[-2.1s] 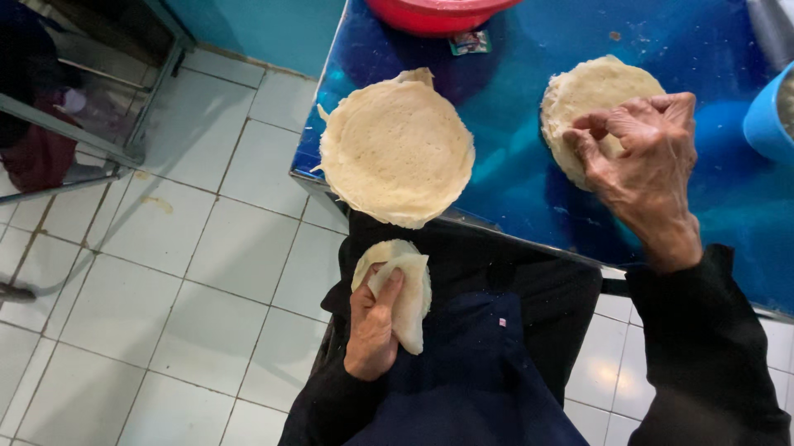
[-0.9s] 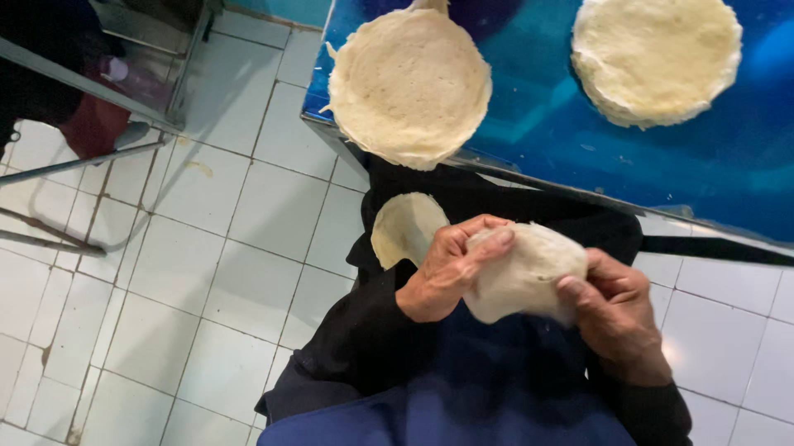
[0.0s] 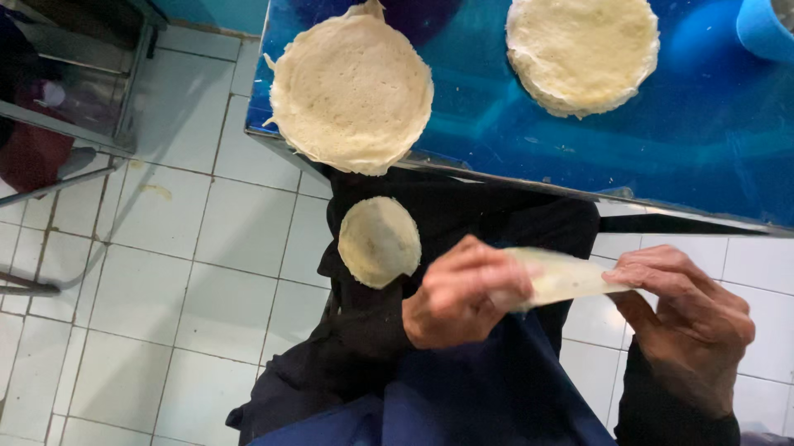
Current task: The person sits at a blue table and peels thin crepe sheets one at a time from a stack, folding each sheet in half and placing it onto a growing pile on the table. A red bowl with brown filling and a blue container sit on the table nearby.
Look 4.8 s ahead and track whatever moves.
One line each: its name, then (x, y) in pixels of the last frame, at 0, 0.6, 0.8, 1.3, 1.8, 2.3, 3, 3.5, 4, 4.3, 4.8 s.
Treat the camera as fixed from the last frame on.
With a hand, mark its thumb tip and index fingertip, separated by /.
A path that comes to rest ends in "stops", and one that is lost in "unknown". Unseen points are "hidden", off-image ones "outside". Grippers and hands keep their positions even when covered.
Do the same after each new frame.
thin pale crepe sheet: (556, 276) (556, 305) (543, 288) (546, 290) (571, 179) (579, 130) (585, 40) (571, 49) (557, 68) stops
thin bunch of pale crepe sheets: (380, 242) (380, 242) (380, 242) (380, 242) (380, 242) (380, 242) (380, 242) (380, 242) (380, 242) (382, 241) (409, 231)
left hand: (527, 297)/(538, 278) (542, 288)/(555, 277) (540, 273)/(544, 249) (544, 298)/(598, 287) (579, 163)/(624, 123) (618, 75)/(628, 48) outside outside (476, 277)/(489, 250) (366, 234)/(341, 208) (412, 242)/(407, 222)
right hand: (603, 297)/(618, 276) (599, 313)/(602, 283) (624, 286)/(559, 258) (575, 310)/(559, 255) (625, 204)/(617, 165) (640, 106)/(636, 92) outside (632, 11)/outside (558, 151)/(557, 134) (442, 257)/(433, 243) (431, 242)/(436, 217)

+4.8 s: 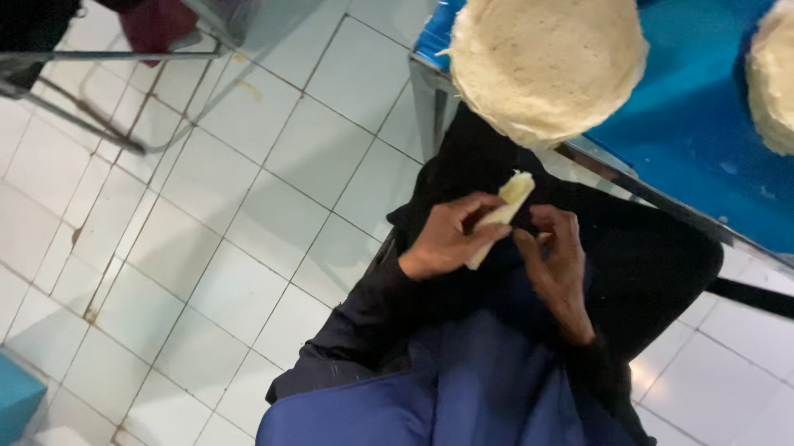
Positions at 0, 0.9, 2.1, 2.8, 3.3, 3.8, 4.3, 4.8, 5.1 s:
thin bunch of pale crepe sheets: (501, 217) (615, 301) (594, 295) (594, 311) (576, 321) (584, 294) (569, 305) (574, 307) (560, 305)
left hand: (505, 230)/(504, 208) (602, 328)/(609, 319) (577, 314)/(575, 306) (575, 319)/(580, 304) (557, 320)/(568, 292) (557, 313)/(561, 309) (527, 290)/(530, 284) (555, 307)/(560, 302) (539, 302)/(548, 292)
right hand: (518, 236)/(534, 212) (608, 347)/(626, 317) (578, 343)/(587, 323) (613, 331)/(593, 322) (585, 327)/(586, 318) (581, 319)/(579, 300) (595, 320)/(589, 307) (571, 324)/(580, 303) (588, 309)/(581, 300)

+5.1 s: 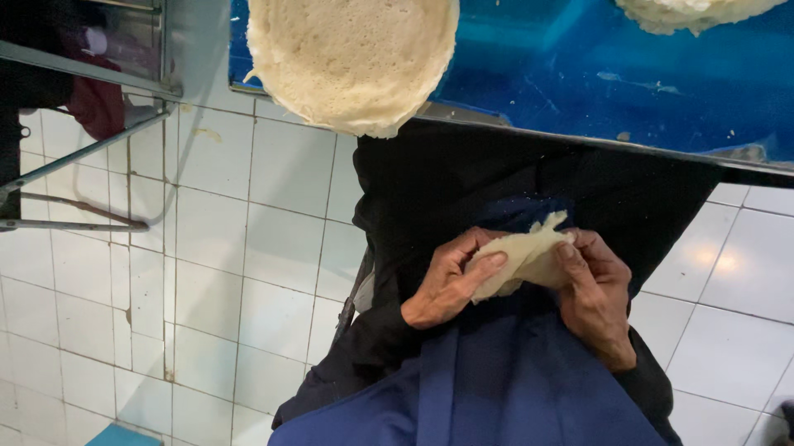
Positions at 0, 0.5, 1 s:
thin bunch of pale crepe sheets: (524, 258) (523, 249) (506, 235)
left hand: (503, 260)/(513, 246) (514, 283)/(503, 250) (477, 236)/(481, 229)
right hand: (560, 249)/(553, 241) (535, 269)/(532, 259) (526, 253)/(519, 229)

